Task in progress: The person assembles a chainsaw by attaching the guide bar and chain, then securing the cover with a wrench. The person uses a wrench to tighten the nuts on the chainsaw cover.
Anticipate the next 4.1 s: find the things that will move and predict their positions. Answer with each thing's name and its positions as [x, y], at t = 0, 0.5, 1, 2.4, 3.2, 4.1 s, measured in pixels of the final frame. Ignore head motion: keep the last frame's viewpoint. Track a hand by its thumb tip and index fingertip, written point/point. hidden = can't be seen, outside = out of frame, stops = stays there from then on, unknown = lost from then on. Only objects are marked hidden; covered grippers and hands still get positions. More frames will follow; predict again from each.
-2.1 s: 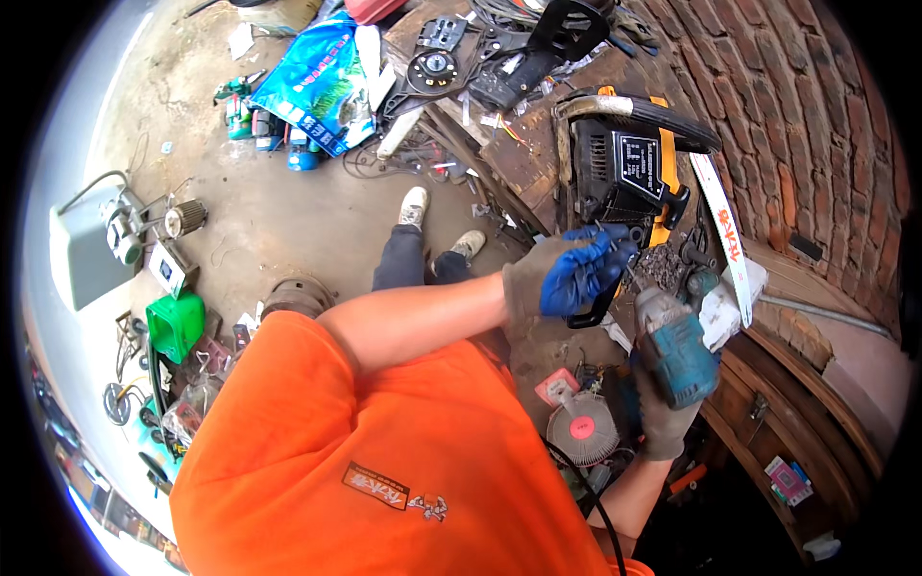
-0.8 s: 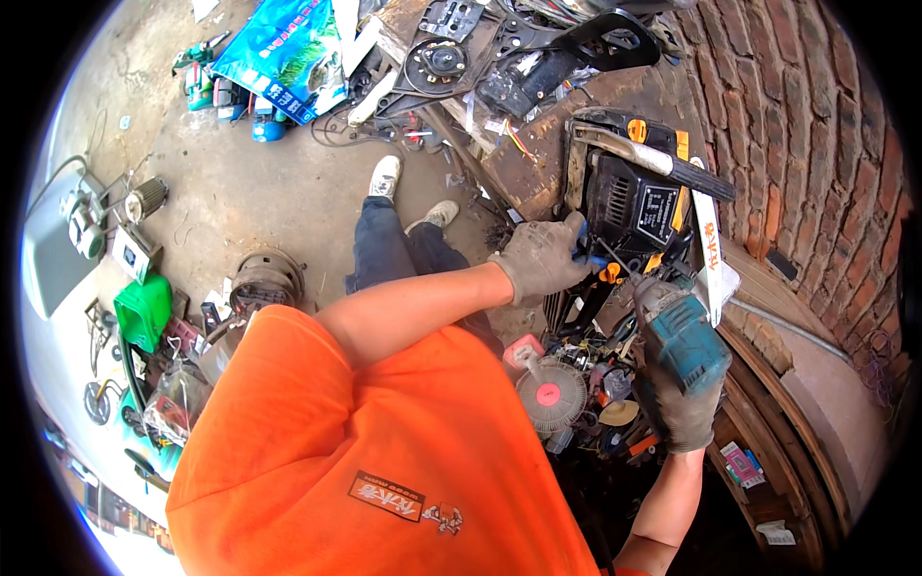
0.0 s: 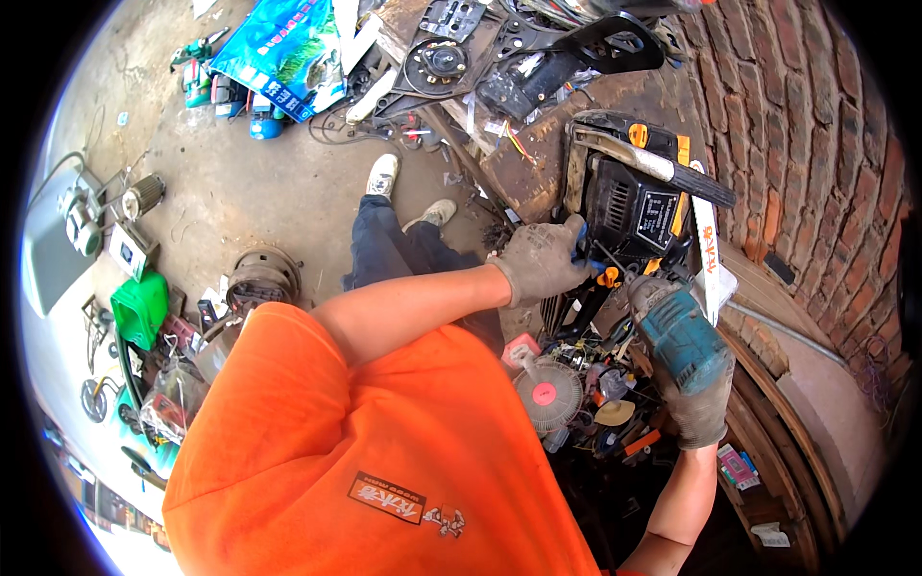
orange and black chainsaw body: [635, 202] [634, 202] [636, 201] [697, 225] [654, 199] [640, 204]
teal cordless impact driver: [678, 333] [676, 329] [679, 323] [680, 366] [785, 252] [754, 209]
left hand: [594, 267]/[577, 233] [590, 265]/[576, 234] [598, 279]/[604, 237] [661, 275]/[674, 261] [653, 140]/[683, 145] [643, 153]/[666, 143]
right hand: [658, 354]/[661, 337] [662, 352]/[673, 319] [675, 342]/[690, 299] [631, 355]/[653, 345] [743, 285]/[764, 253] [733, 245]/[760, 227]

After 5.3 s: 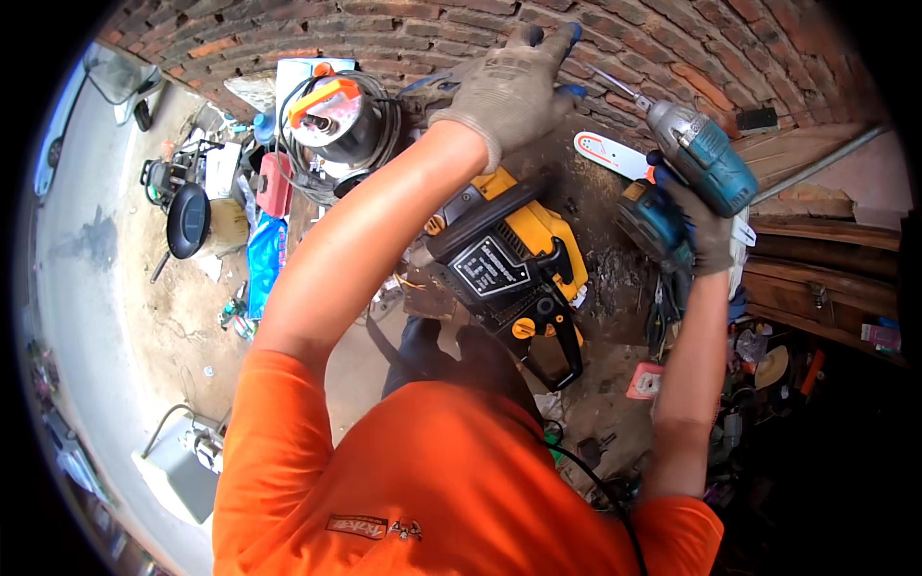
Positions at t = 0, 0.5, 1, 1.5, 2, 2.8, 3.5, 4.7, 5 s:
orange and black chainsaw body: [507, 252] [524, 272] [498, 275] [541, 258] [480, 285] [378, 420] [375, 406] [230, 446] [201, 440]
teal cordless impact driver: [697, 161] [663, 177] [643, 182] [643, 182] [643, 182] [643, 182] hidden hidden hidden
yellow air blow gun with hose: hidden hidden hidden hidden [522, 376] [522, 376] [511, 367] [254, 419] [192, 408]
left hand: [565, 96]/[562, 54] [543, 178]/[531, 157] [521, 187]/[511, 165] [545, 203]/[528, 186] [411, 294]/[421, 258] [376, 460]/[372, 488] [379, 421]/[379, 431] [222, 463]/[228, 468] [195, 458]/[200, 462]
right hand: [661, 177]/[668, 147] [632, 170]/[640, 162] [538, 357]/[534, 342] [533, 350]/[549, 330] [516, 363]/[534, 342] [510, 425]/[530, 406] [508, 373]/[514, 373] [251, 427]/[270, 426] [187, 407]/[203, 410]

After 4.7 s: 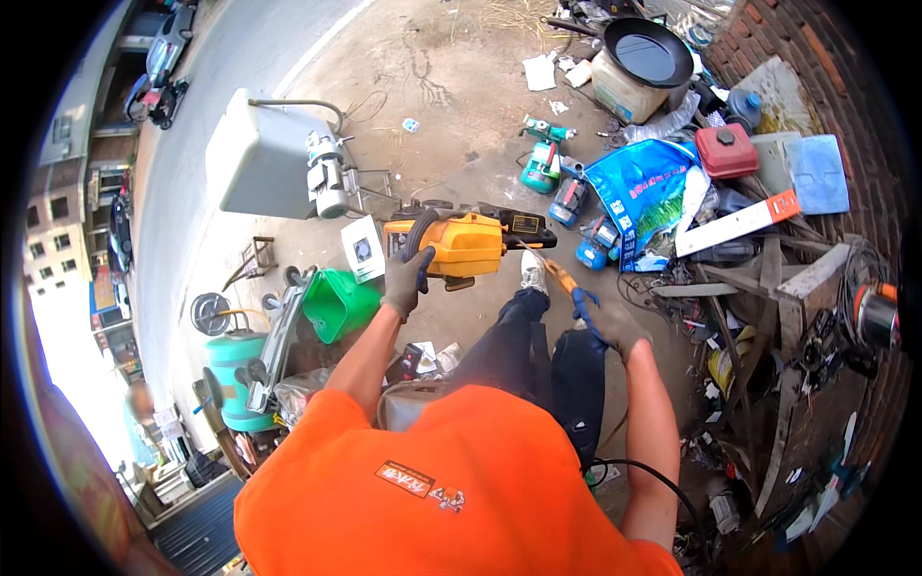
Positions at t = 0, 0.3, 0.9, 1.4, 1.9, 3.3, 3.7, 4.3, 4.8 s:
orange and black chainsaw body: [458, 242] [410, 179] [391, 123] [378, 114] [362, 119] [362, 115] [351, 130] stops
yellow air blow gun with hose: [562, 276] [488, 157] [436, 102] [437, 129] [421, 122] [406, 141] [406, 127] [406, 125] [395, 119]
left hand: [432, 247]/[427, 258] [381, 189]/[380, 200] [371, 128]/[368, 137] [354, 112]/[349, 119] [332, 117]/[325, 123] [335, 113]/[331, 118] [337, 136]/[333, 140] [336, 138]/[331, 141] [329, 132]/[326, 135]
right hand: [578, 293]/[581, 310] [498, 154]/[511, 184] [441, 88]/[456, 114] [439, 119]/[450, 143] [416, 119]/[431, 142] [408, 135]/[426, 153] [403, 122]/[412, 148] [403, 118]/[415, 141] [400, 114]/[404, 138]

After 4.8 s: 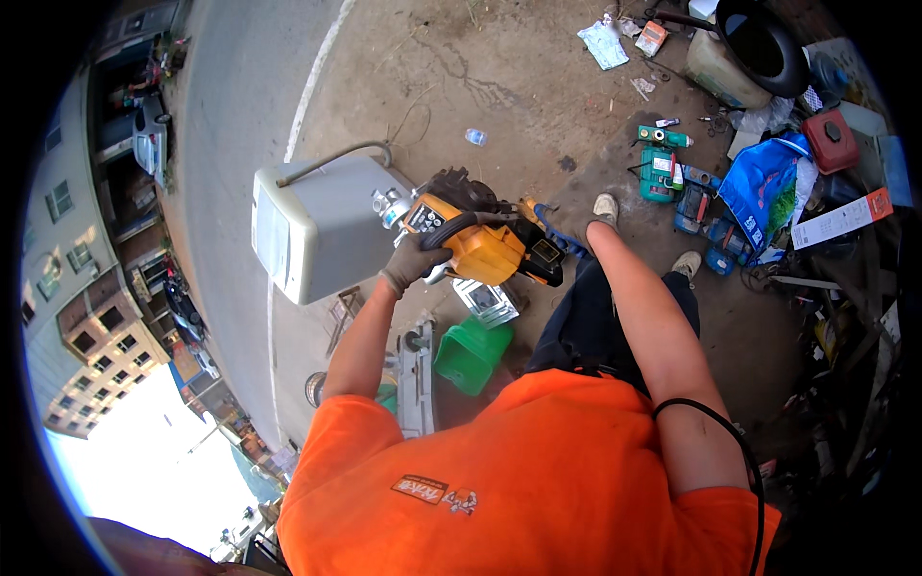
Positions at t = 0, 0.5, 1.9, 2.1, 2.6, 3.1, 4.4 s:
yellow air blow gun with hose: [530, 213] [554, 225] [557, 228] [552, 217] [534, 211] [524, 198] [537, 205]
left hand: [448, 255]/[442, 254] [456, 247]/[448, 250] [458, 250]/[452, 249] [462, 247]/[455, 247] [465, 246]/[457, 245] [465, 245]/[456, 244] [462, 239]/[452, 242]
right hand: [538, 207]/[553, 238] [560, 218]/[570, 252] [571, 221]/[580, 253] [566, 213]/[579, 243] [540, 203]/[557, 232] [530, 200]/[550, 217] [544, 207]/[559, 218]

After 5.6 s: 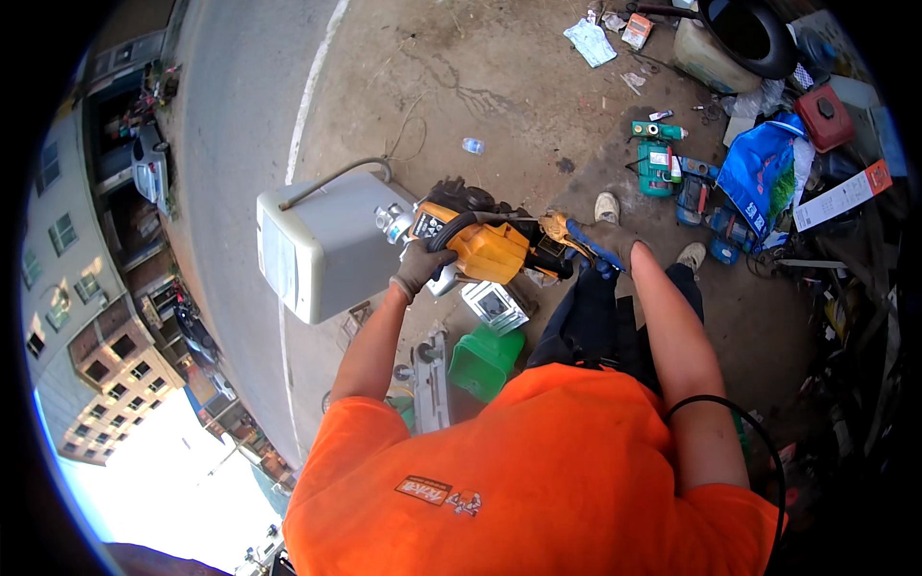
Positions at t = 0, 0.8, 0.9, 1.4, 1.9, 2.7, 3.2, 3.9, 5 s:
orange and black chainsaw body: [475, 238] [472, 237] [474, 238] [466, 230] [465, 217] [463, 194] [466, 178] [484, 232] [484, 243]
yellow air blow gun with hose: [555, 226] [569, 233] [572, 238] [563, 235] [551, 251] [558, 280] [536, 270] [554, 240] [545, 214]
left hand: [453, 253]/[448, 257] [444, 249]/[441, 253] [443, 247]/[439, 252] [421, 229]/[421, 235] [409, 212]/[410, 234] [404, 204]/[406, 209] [415, 188]/[418, 181] [473, 259]/[469, 249] [459, 286]/[461, 278]
right hand: [568, 217]/[577, 251] [579, 230]/[578, 262] [586, 233]/[586, 266] [579, 230]/[581, 260] [558, 256]/[564, 271] [573, 289]/[589, 281] [547, 286]/[562, 274] [579, 246]/[597, 261] [548, 212]/[559, 244]

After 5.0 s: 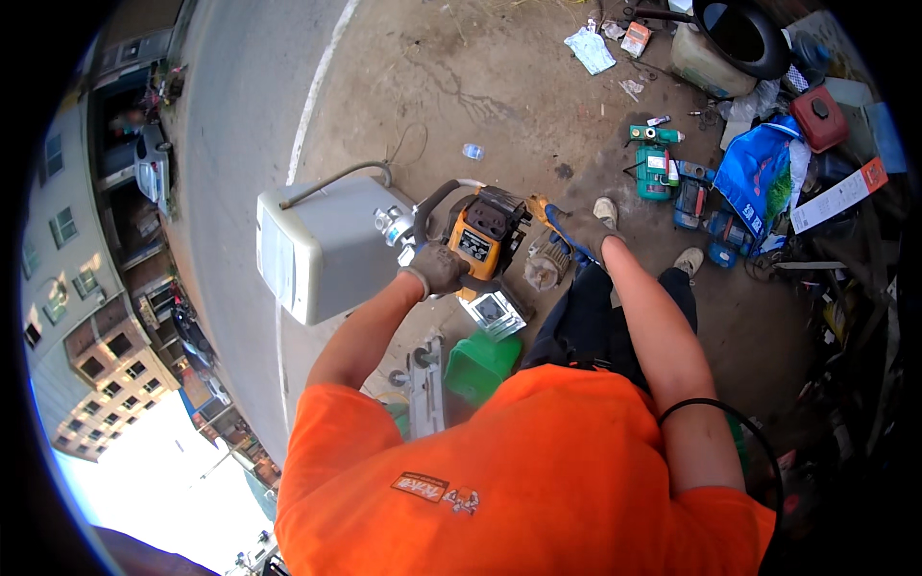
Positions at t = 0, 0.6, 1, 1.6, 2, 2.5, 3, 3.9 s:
orange and black chainsaw body: [483, 240] [480, 241] [482, 239] [484, 239] [495, 234] [575, 243] [755, 362] hidden
yellow air blow gun with hose: [543, 210] [550, 224] [534, 230] [561, 228] [562, 223] [651, 258] [737, 419] [827, 460]
left hand: [456, 283]/[458, 276] [462, 268]/[459, 261] [464, 258]/[458, 249] [469, 256]/[458, 252] [478, 253]/[468, 253] [548, 255]/[538, 255] [747, 362]/[735, 361] unknown
right hand: [546, 208]/[557, 241] [555, 236]/[569, 254] [543, 228]/[560, 248] [559, 235]/[573, 251] [570, 227]/[576, 254] [663, 281]/[655, 297] [724, 431]/[733, 421] [837, 474]/[839, 458]

